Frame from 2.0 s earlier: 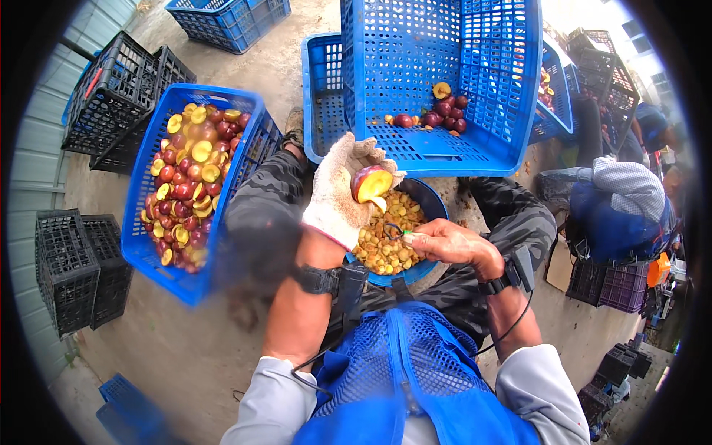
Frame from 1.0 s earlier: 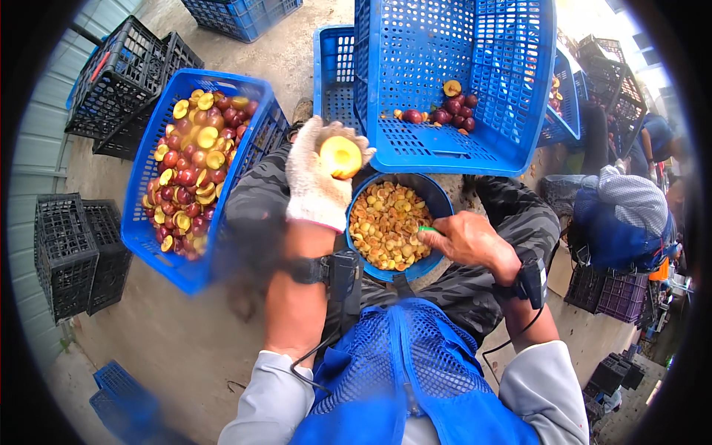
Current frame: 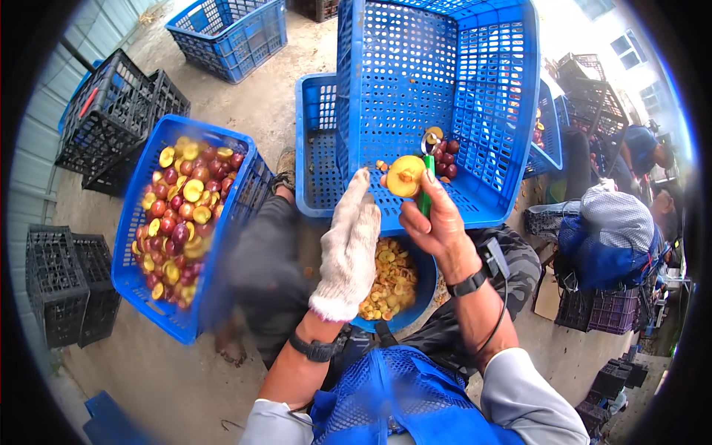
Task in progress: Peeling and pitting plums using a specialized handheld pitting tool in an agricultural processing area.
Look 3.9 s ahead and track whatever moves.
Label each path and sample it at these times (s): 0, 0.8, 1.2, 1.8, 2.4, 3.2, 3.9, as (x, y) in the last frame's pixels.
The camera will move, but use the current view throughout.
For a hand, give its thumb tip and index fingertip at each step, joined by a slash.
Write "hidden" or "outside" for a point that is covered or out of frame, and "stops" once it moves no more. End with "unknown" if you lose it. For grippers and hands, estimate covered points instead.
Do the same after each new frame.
green-handled pitting tool: (428, 169) (363, 239) (355, 261) (440, 130) (392, 163) (357, 227) (361, 218)
red plum half: (405, 176) (351, 223) (353, 239) hidden hidden hidden hidden
red plum half: (434, 135) (434, 135) (434, 135) (430, 140) (364, 189) (339, 210) (347, 201)
left hand: (371, 215)/(365, 184) (324, 175)/(361, 182) (360, 182)/(385, 204) (220, 224)/(230, 206) (326, 194)/(346, 172) (309, 172)/(342, 178) (317, 169)/(351, 174)
right hand: (428, 172)/(405, 174) (365, 246)/(374, 269) (362, 251)/(368, 289) (437, 143)/(448, 143) (366, 186)/(368, 184) (358, 243)/(350, 230) (363, 246)/(357, 229)

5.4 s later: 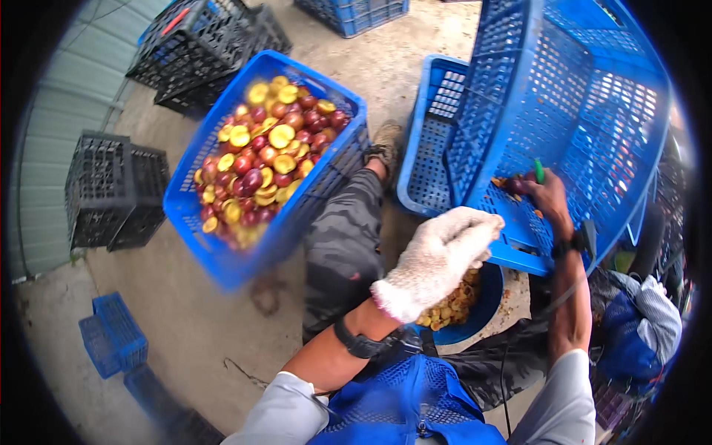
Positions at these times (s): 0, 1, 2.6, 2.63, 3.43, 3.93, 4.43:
green-handled pitting tool: (538, 169) (462, 221) (518, 166) (526, 160) (474, 221) (456, 218) (448, 241)
red plum half: (527, 184) (450, 201) hidden hidden hidden hidden hidden
left hand: (490, 231)/(500, 227) (436, 163)/(461, 171) (434, 196)/(444, 191) (439, 200)/(450, 195) (450, 162)/(474, 176) (442, 156)/(463, 177) (464, 171)/(469, 201)
right hand: (527, 186)/(529, 179) (458, 233)/(461, 226) (511, 185)/(520, 177) (514, 180)/(522, 173) (470, 233)/(480, 240) (455, 237)/(452, 229) (453, 230)/(449, 271)

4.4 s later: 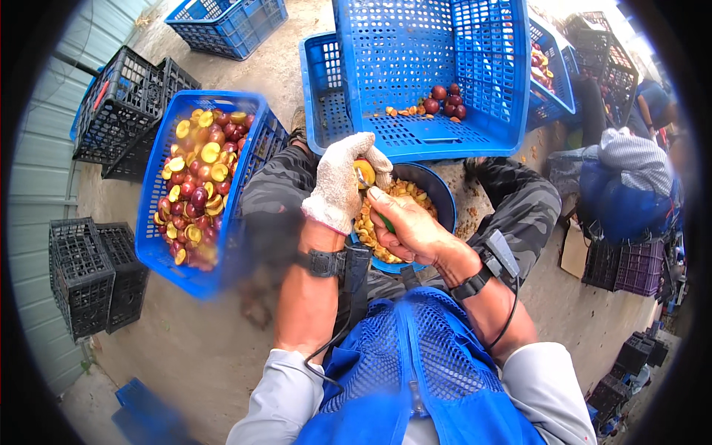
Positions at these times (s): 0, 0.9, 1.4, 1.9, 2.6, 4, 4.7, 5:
green-handled pitting tool: (376, 205) (472, 116) (455, 98) (397, 160) (383, 193) (422, 129) (420, 141) (381, 180)
red plum half: hidden hidden hidden (371, 160) (368, 175) hidden hidden hidden
red plum half: (432, 106) (432, 106) (432, 106) (432, 106) (432, 106) (417, 137) (357, 157) (366, 160)
left hand: (364, 138)/(379, 162) (222, 156)/(205, 149) (340, 201)/(348, 189) (345, 140)/(371, 133) (367, 149)/(382, 139) (298, 204)/(301, 179) (334, 139)/(357, 130) (351, 140)/(365, 136)
right hand: (376, 193)/(389, 231) (469, 130)/(479, 131) (444, 116)/(454, 110) (386, 167)/(398, 158) (386, 202)/(386, 220) (421, 146)/(430, 137) (408, 159)/(406, 170) (381, 188)/(393, 192)

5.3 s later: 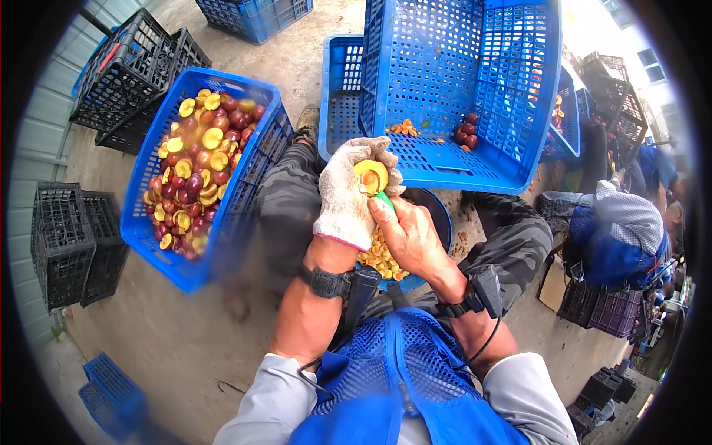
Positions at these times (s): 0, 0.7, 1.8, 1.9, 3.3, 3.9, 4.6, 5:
green-handled pitting tool: (382, 198) (387, 232) (476, 118) (478, 119) (389, 191) (383, 194) (392, 223) (419, 261)
red plum half: (370, 177) (378, 190) hidden hidden hidden hidden hidden hidden
red plum half: hidden hidden hidden hidden (374, 170) (373, 175) (387, 195) (227, 139)
left hand: (365, 149)/(384, 144) (387, 160)/(410, 165) (313, 193)/(317, 171) (313, 191)/(317, 170) (367, 144)/(380, 130) (374, 153)/(384, 143) (403, 173)/(425, 174) (220, 129)/(201, 111)
right hand: (380, 209)/(381, 219) (390, 225)/(406, 255) (466, 134)/(473, 131) (470, 130)/(479, 128) (391, 201)/(402, 206) (385, 203)/(388, 217) (397, 221)/(410, 251) (436, 258)/(438, 253)

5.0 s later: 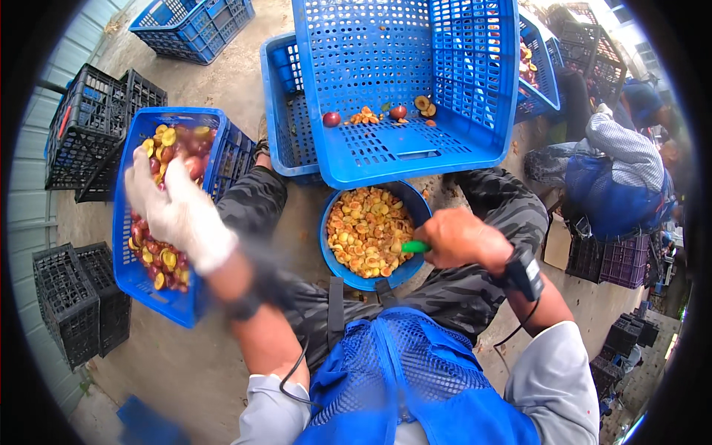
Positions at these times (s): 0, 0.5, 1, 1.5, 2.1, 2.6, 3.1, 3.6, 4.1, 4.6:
green-handled pitting tool: (414, 247) (407, 124) (443, 144) (381, 185) (373, 191) (360, 218) (428, 160) (359, 134) (352, 121) (391, 181)
red plum half: (397, 112) (377, 143) (359, 172) (359, 178) (350, 171) (351, 195) hidden hidden hidden hidden
red plum half: (332, 119) (332, 119) (332, 119) (332, 119) (332, 119) (332, 119) (332, 119) (341, 139) (351, 159) (359, 176)
left hand: (183, 160)/(161, 146) (299, 195)/(312, 180) (352, 154)/(371, 151) (339, 141)/(360, 139) (325, 135)/(352, 130) (383, 174)/(395, 163) (206, 155)/(191, 147) (256, 216)/(261, 196) (274, 205)/(287, 189) (348, 151)/(373, 146)
right hand: (430, 241)/(432, 235) (421, 134)/(421, 125) (413, 167)/(421, 160) (380, 198)/(384, 202) (373, 203)/(379, 204) (366, 216)/(378, 251) (415, 181)/(430, 181) (351, 147)/(360, 138) (348, 143)/(358, 140) (387, 190)/(394, 175)

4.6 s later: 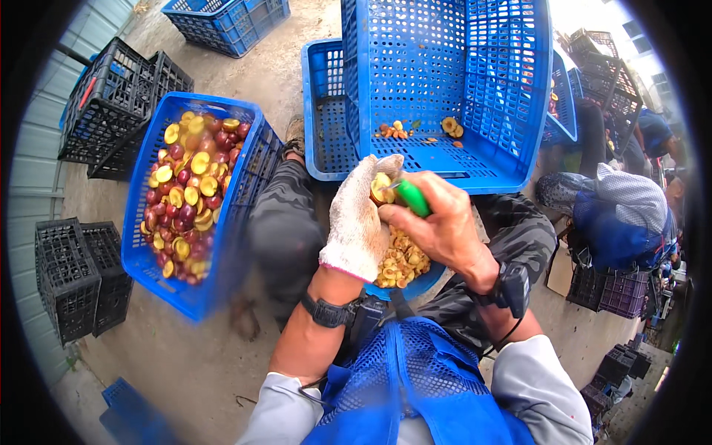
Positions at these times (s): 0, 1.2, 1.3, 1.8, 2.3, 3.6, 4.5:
green-handled pitting tool: (409, 195) (378, 238) (412, 237) (402, 240) (372, 287) (413, 236) (371, 249)
red plum half: (382, 188) (349, 181) (331, 162) hidden hidden hidden hidden
pair of small plum halves: (452, 127) (452, 127) (452, 127) (452, 127) (410, 143) (384, 262) hidden
left hand: (369, 162)/(393, 159) (361, 157)/(381, 156) (324, 135)/(343, 132) (399, 108)/(404, 110) (412, 162)/(401, 156) (376, 265)/(380, 248) (356, 234)/(358, 218)
right hand: (405, 203)/(413, 189) (387, 243)/(407, 263) (410, 251)/(429, 254) (404, 254)/(422, 250) (377, 300)/(397, 302) (408, 250)/(418, 247) (374, 266)/(378, 252)

